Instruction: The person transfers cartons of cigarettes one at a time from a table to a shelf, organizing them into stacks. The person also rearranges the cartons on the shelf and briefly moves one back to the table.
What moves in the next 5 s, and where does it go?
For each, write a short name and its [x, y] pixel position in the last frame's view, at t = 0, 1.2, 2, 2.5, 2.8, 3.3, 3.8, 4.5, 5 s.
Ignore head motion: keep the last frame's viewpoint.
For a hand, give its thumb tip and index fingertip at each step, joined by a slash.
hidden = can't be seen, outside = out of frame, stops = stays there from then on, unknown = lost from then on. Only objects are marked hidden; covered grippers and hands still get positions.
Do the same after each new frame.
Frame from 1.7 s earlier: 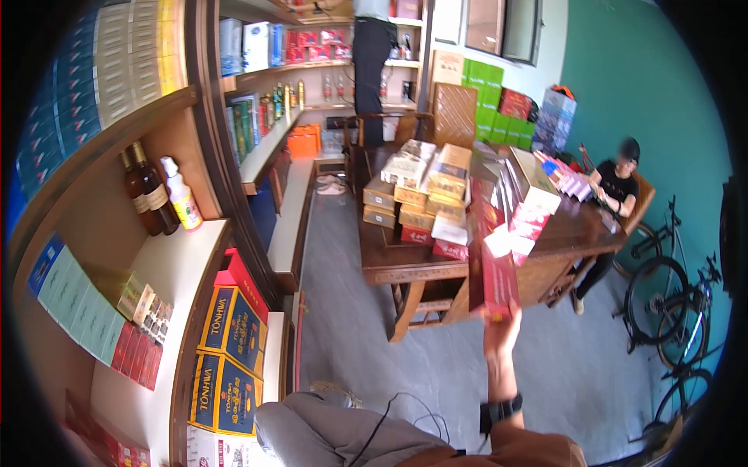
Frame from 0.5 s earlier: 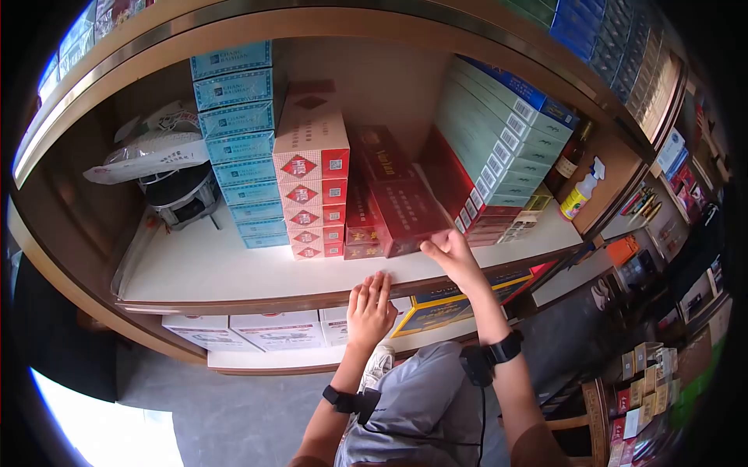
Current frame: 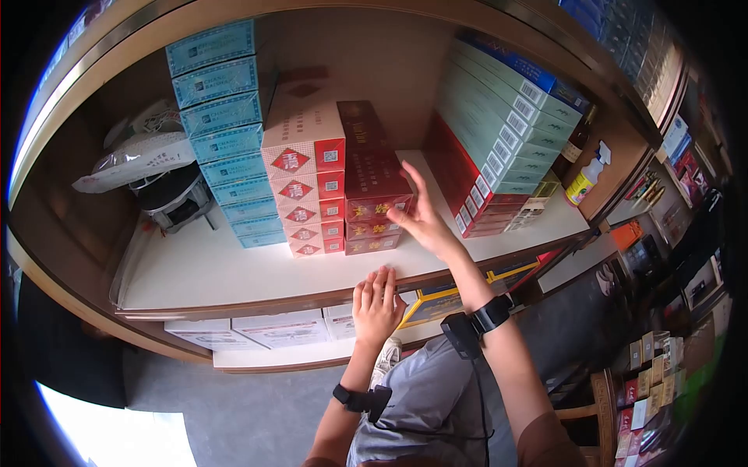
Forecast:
dark red Yunyan cigarette carton: [373, 169] hidden hidden hidden hidden [384, 204] stops
dark red Yunyan cigarette carton: hidden hidden hidden [656, 424] [633, 402] [564, 343] [485, 227] [380, 144] [371, 150]

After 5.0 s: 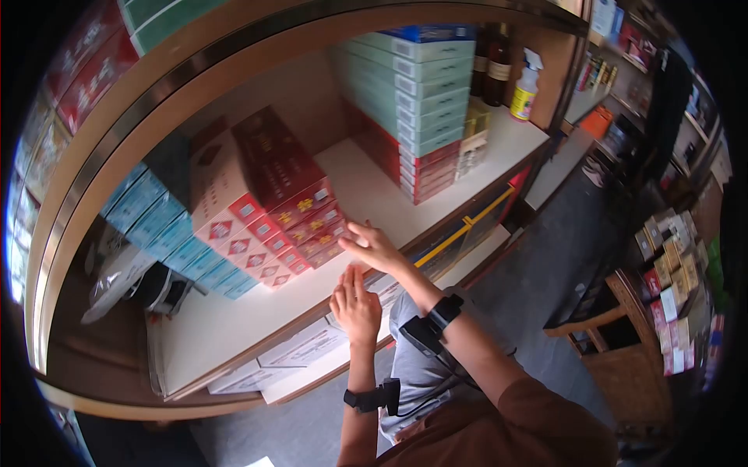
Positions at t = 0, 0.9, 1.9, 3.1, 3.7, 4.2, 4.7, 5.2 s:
gold and cream cigarette carton: [691, 317] [691, 317] [698, 321] [705, 314] [718, 303] stops
gold and blue cigarette carton: [695, 263] [695, 263] [695, 263] [695, 263] [700, 260] [695, 268] [665, 254] [598, 228]
left hand: [366, 292]/[355, 268] [375, 281]/[359, 271] [391, 289]/[377, 281] [389, 280]/[371, 275] [395, 278]/[380, 276] [365, 282]/[356, 265] unknown
right hand: [340, 245]/[339, 230] [571, 315]/[570, 313] [693, 337]/[685, 331] [696, 333]/[689, 328] [694, 255]/[703, 261] [684, 268]/[699, 273] unknown

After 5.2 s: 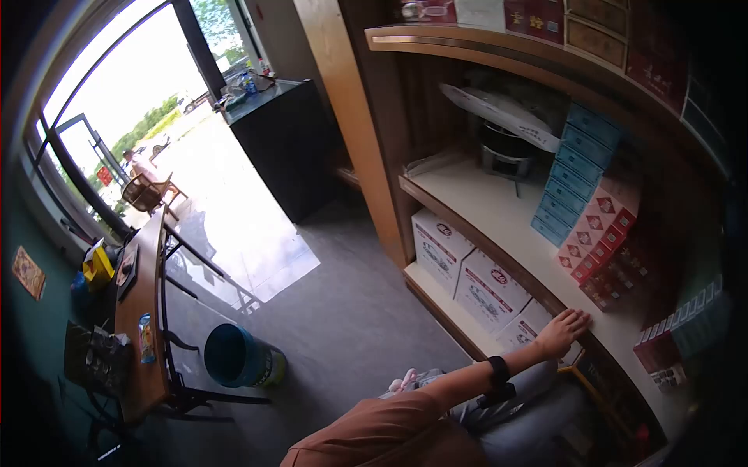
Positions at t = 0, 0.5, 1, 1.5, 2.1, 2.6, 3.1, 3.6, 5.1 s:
gold and blue cigarette carton: hidden [663, 347] [655, 223] [635, 174] [644, 195] stops
left hand: [567, 342]/[591, 317] [570, 346]/[593, 319] [569, 344]/[593, 318] [574, 345]/[593, 319] [588, 326]/[599, 307] [632, 199]/[608, 161] [637, 215]/[617, 181] [635, 218]/[617, 189] [643, 214]/[615, 164]

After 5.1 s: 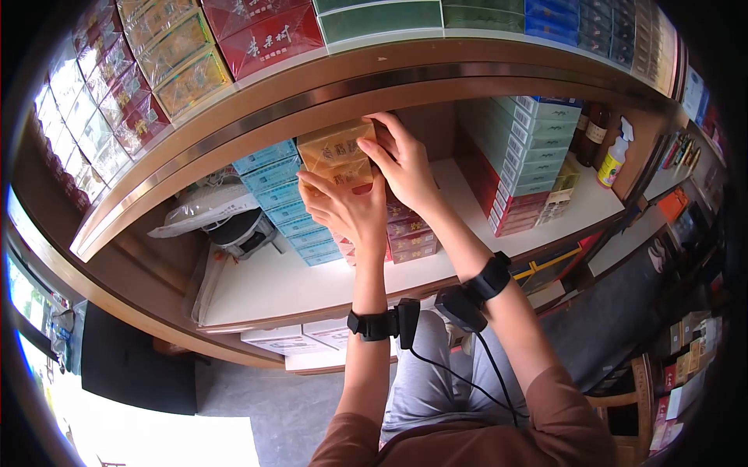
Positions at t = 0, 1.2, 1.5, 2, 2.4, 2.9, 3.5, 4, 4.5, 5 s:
gold and blue cigarette carton: hidden [690, 367] [690, 365] [688, 364] [689, 366] hidden hidden [639, 313] [476, 231] [333, 225]
right hand: [364, 144]/[367, 115] [673, 373]/[683, 373] [678, 365]/[690, 365] stops

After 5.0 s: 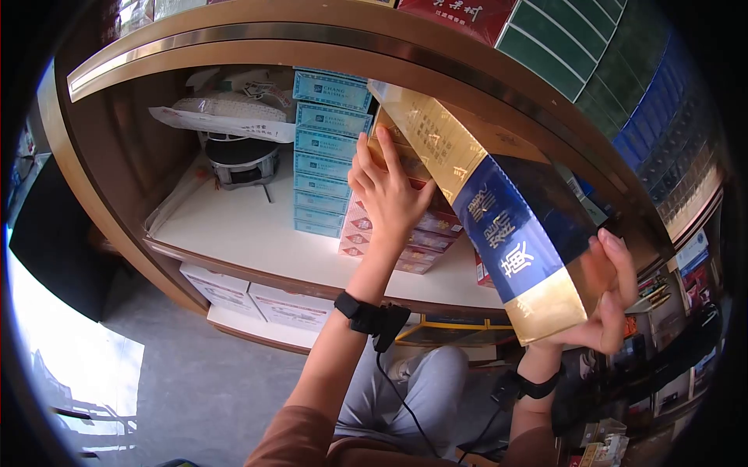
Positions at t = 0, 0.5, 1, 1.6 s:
gold and blue cigarette carton: [497, 204] [469, 170] [429, 114] [423, 112]
left hand: [427, 171]/[380, 131] [341, 115]/[276, 96] [332, 63]/[323, 54] [341, 73]/[324, 53]
right hand: [559, 293]/[608, 293] [489, 250]/[548, 217] [476, 120]/[464, 112] [433, 115]/[429, 113]

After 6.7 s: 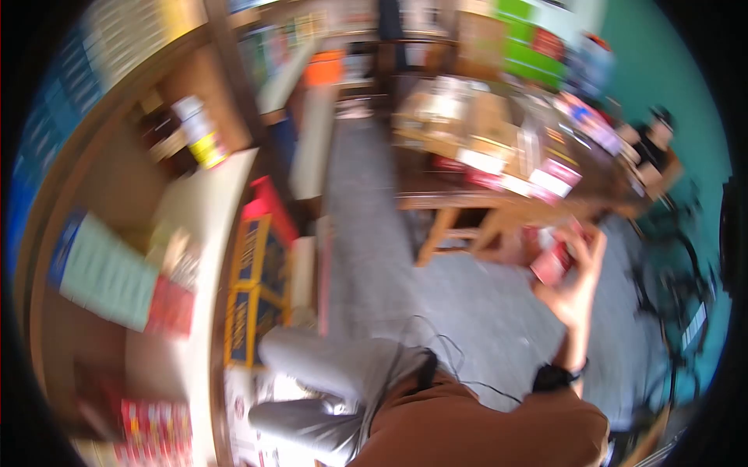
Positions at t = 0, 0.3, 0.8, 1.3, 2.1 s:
red cigarette carton with yellow stripe: hidden [318, 312] [118, 413] [96, 421] hidden

